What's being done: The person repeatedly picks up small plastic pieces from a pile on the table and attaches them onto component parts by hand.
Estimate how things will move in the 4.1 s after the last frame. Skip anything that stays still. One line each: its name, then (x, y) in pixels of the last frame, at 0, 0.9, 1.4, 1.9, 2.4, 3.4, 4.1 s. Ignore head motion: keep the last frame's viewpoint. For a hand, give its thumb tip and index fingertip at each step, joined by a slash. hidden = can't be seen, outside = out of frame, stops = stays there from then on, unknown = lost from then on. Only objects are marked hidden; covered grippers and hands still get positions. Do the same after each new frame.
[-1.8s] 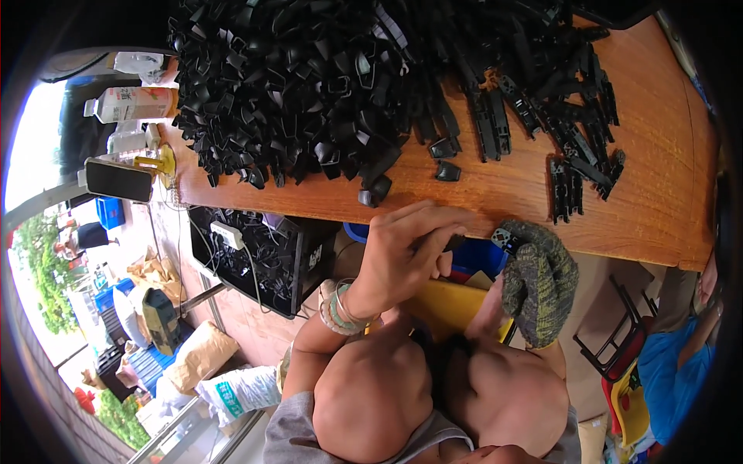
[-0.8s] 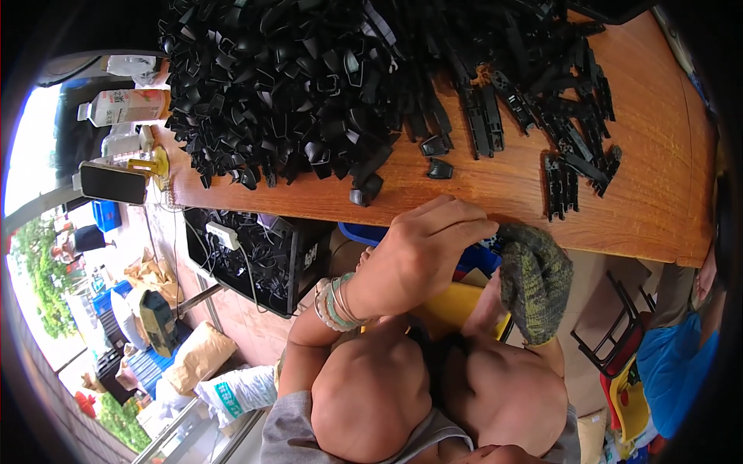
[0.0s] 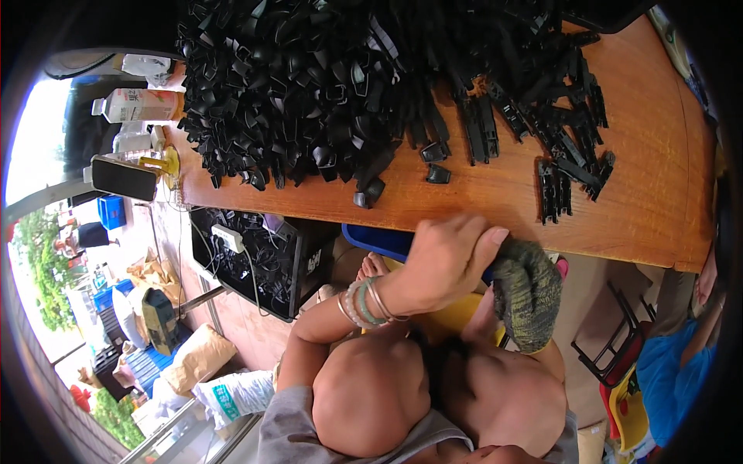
long black plastic component: (376, 166) (398, 162) (467, 237) (480, 236) (489, 235) hidden hidden
small black plastic cap: (438, 175) (438, 175) (438, 175) (462, 198) (472, 224) hidden hidden
small black plastic cap: (375, 188) (375, 188) (375, 188) (375, 188) (375, 188) (375, 188) (425, 218)
long black plastic component: (563, 189) (563, 189) (563, 189) (563, 189) (563, 189) (532, 222) (492, 258)
left hand: (483, 224)/(482, 230) (381, 174)/(378, 164) (467, 238)/(469, 231) (446, 194)/(453, 180) (469, 219)/(459, 229) (510, 238)/(527, 218) (410, 216)/(425, 195)
right hand: (490, 272)/(488, 249) (486, 264)/(480, 247) (495, 242)/(493, 212) (510, 244)/(508, 218) (502, 256)/(499, 234) (512, 277)/(510, 251) (505, 253)/(493, 238)

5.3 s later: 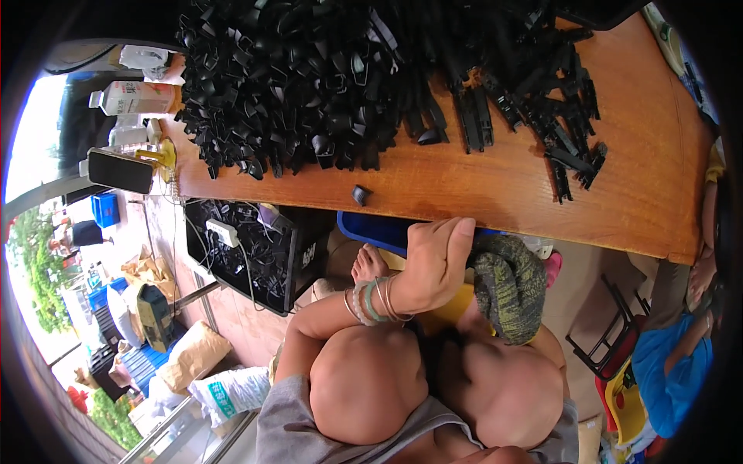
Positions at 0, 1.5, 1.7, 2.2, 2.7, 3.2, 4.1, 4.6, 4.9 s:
small black plastic cap: (361, 195) (361, 195) (361, 195) (361, 195) (361, 195) (361, 195) (361, 195) (424, 222) (456, 227)
long black plastic component: (468, 122) (497, 229) (488, 233) (494, 233) (483, 233) hidden hidden hidden hidden
small black plastic cap: (430, 137) (455, 194) (463, 200) (485, 219) hidden hidden hidden hidden hidden
long black plastic component: (483, 116) (483, 116) (483, 116) (483, 116) (483, 116) (483, 116) (481, 256) (472, 237) (480, 244)
left hand: (470, 223)/(466, 236) (439, 186)/(448, 175) (459, 221)/(469, 214) (465, 217)/(476, 213) (470, 226)/(480, 219) (499, 228)/(485, 243) (407, 238)/(416, 223) (424, 231)/(429, 208) (445, 236)/(452, 230)
right hand: (482, 256)/(470, 242) (511, 242)/(498, 226) (502, 250)/(494, 234) (500, 255)/(500, 241) (494, 255)/(492, 240) (489, 268)/(481, 253) (490, 266)/(481, 243) (500, 244)/(483, 226) (500, 246)/(488, 231)

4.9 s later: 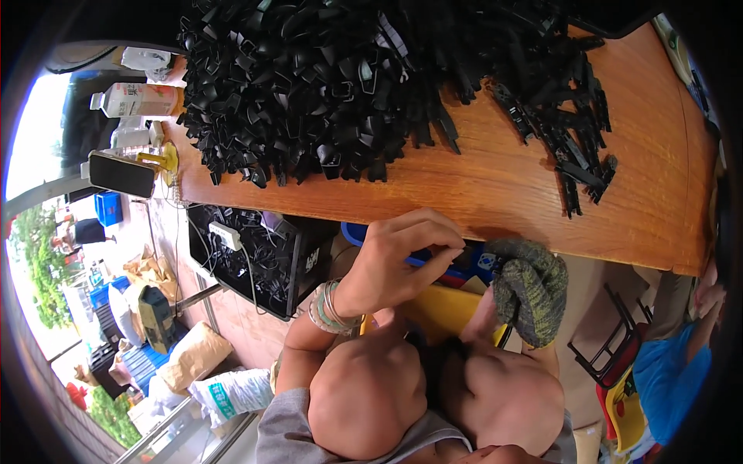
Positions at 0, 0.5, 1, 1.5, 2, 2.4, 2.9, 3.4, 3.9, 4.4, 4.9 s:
long black plastic component: (569, 193) (569, 193) (569, 193) (535, 223) (497, 253) (492, 248) (485, 241) (486, 243) (485, 246) (478, 273) hidden
small black plastic cap: hidden hidden hidden hidden hidden (442, 221) (470, 230) (469, 234) hidden hidden hidden
long black plastic component: hidden hidden hidden (483, 118) (483, 118) (483, 118) (483, 118) (483, 118) (483, 118) (485, 113) (493, 239)
left hand: (450, 251)/(457, 246) (464, 250)/(474, 245) (490, 231)/(482, 248) (516, 211)/(539, 190) (376, 181)/(374, 178) (432, 219)/(437, 207) (462, 231)/(460, 231) (464, 238)/(458, 237) (482, 217)/(473, 235) (490, 145)/(479, 146) (457, 238)/(460, 222)
right hand: (505, 261)/(494, 245) (499, 261)/(490, 245) (493, 266)/(489, 250) (518, 270)/(511, 252) (512, 258)/(500, 233) (507, 254)/(497, 230) (507, 260)/(502, 231) (508, 257)/(498, 237) (487, 264)/(494, 241) (477, 284)/(473, 252) (508, 249)/(520, 203)

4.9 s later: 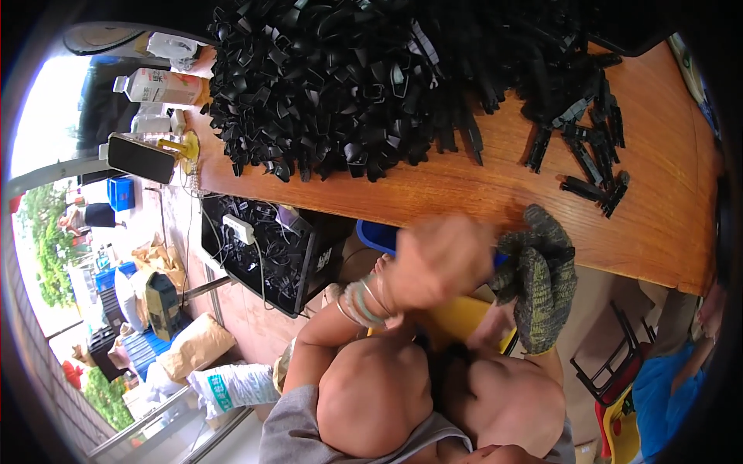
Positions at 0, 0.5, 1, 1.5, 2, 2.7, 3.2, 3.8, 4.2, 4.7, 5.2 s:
long black plastic component: (511, 244) (502, 266) (523, 250) (497, 244) hidden hidden hidden hidden hidden hidden hidden
small black plastic cap: hidden (452, 185) (482, 218) (481, 232) hidden hidden hidden hidden hidden hidden hidden
long black plastic component: (472, 138) (472, 138) (472, 138) (472, 138) (472, 138) (504, 271) (494, 260) (494, 246) (506, 260) (520, 276) hidden
long black plastic component: hidden hidden hidden hidden hidden hidden (447, 130) (447, 130) (447, 130) (447, 130) (504, 271)
left hand: (475, 241)/(480, 226) (436, 186)/(437, 177) (468, 222)/(470, 213) (475, 234)/(472, 234) (505, 231)/(492, 246) (476, 273)/(481, 258) (447, 194)/(444, 182) (468, 239)/(486, 233) (490, 232)/(474, 251) (501, 201)/(483, 206) (491, 257)/(479, 249)
right hand: (524, 255)/(537, 212) (520, 257)/(534, 213) (524, 262)/(524, 232) (509, 263)/(505, 243) (501, 279)/(497, 253) (512, 277)/(515, 247) (509, 271)/(500, 249) (509, 259)/(502, 241) (504, 268)/(496, 256) (508, 276)/(506, 258) (508, 266)/(502, 238)

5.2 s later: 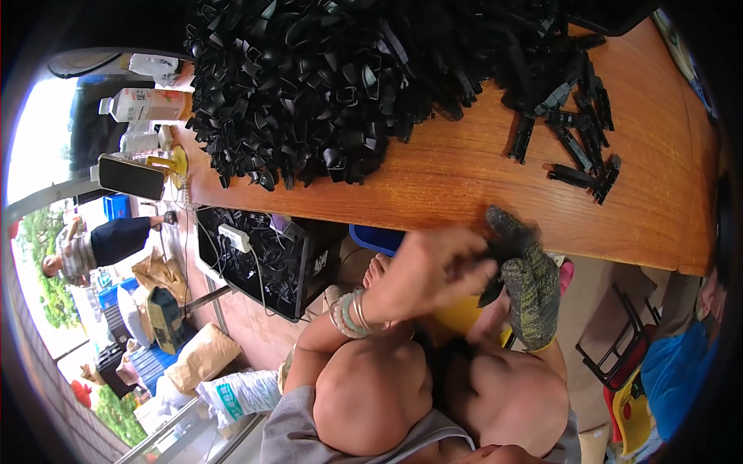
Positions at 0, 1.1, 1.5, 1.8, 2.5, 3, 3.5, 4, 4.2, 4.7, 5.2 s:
long black plastic component: (495, 267) (500, 249) (488, 251) (496, 259) hidden hidden hidden hidden hidden hidden hidden
long black plastic component: (569, 176) (569, 176) (569, 176) (569, 176) (569, 176) (549, 182) (547, 244) (525, 252) (515, 247) (486, 235) hidden
small black plastic cap: hidden (378, 173) (378, 173) (378, 173) (378, 173) (378, 173) (378, 173) (433, 200) (459, 212) (468, 224) hidden
left hand: (480, 253)/(467, 245) (461, 232)/(469, 222) (468, 240)/(482, 234) (482, 229)/(476, 236) (486, 188)/(500, 178) (518, 196)/(516, 190) (416, 204)/(426, 192) (416, 197)/(424, 180) (449, 212)/(458, 199) (463, 224)/(461, 226) (478, 221)/(467, 234)
right hand: (499, 261)/(491, 232) (512, 259)/(505, 239) (513, 257)/(504, 236) (499, 272)/(502, 250) (490, 277)/(487, 248) (520, 267)/(511, 248) (492, 247)/(485, 228) (494, 243)/(487, 227) (498, 248)/(491, 230) (502, 255)/(497, 236) (491, 262)/(487, 242)

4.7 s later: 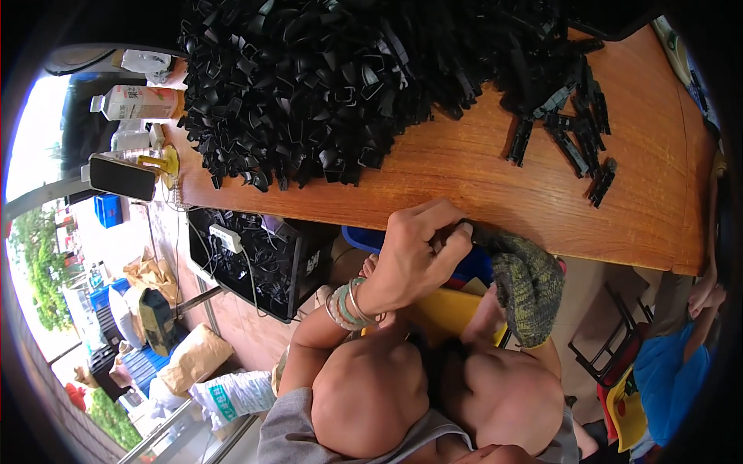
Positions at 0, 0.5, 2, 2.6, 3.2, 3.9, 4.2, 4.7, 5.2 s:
long black plastic component: (518, 140) (518, 140) (482, 257) (516, 250) (490, 246) hidden hidden hidden hidden
small black plastic cap: hidden hidden (373, 168) (472, 211) hidden hidden hidden hidden hidden
small black plastic cap: hidden hidden hidden (408, 159) (408, 159) (408, 159) (408, 159) (408, 159) (462, 222)
long black plastic component: hidden hidden hidden (570, 127) (570, 127) (570, 127) (554, 172) (511, 257) (500, 243)
left hand: (461, 227)/(459, 228) (477, 223)/(465, 236) (379, 160)/(366, 154) (456, 214)/(464, 197) (469, 236)/(482, 231) (497, 221)/(486, 243) (558, 154)/(555, 137) (478, 230)/(483, 223) (452, 221)/(456, 206)
right hand: (500, 258)/(494, 238) (488, 264)/(484, 244) (494, 258)/(490, 223) (537, 252)/(539, 223) (510, 256)/(506, 235) (509, 262)/(503, 246) (480, 289)/(479, 262) (518, 266)/(522, 233) (509, 255)/(507, 234)

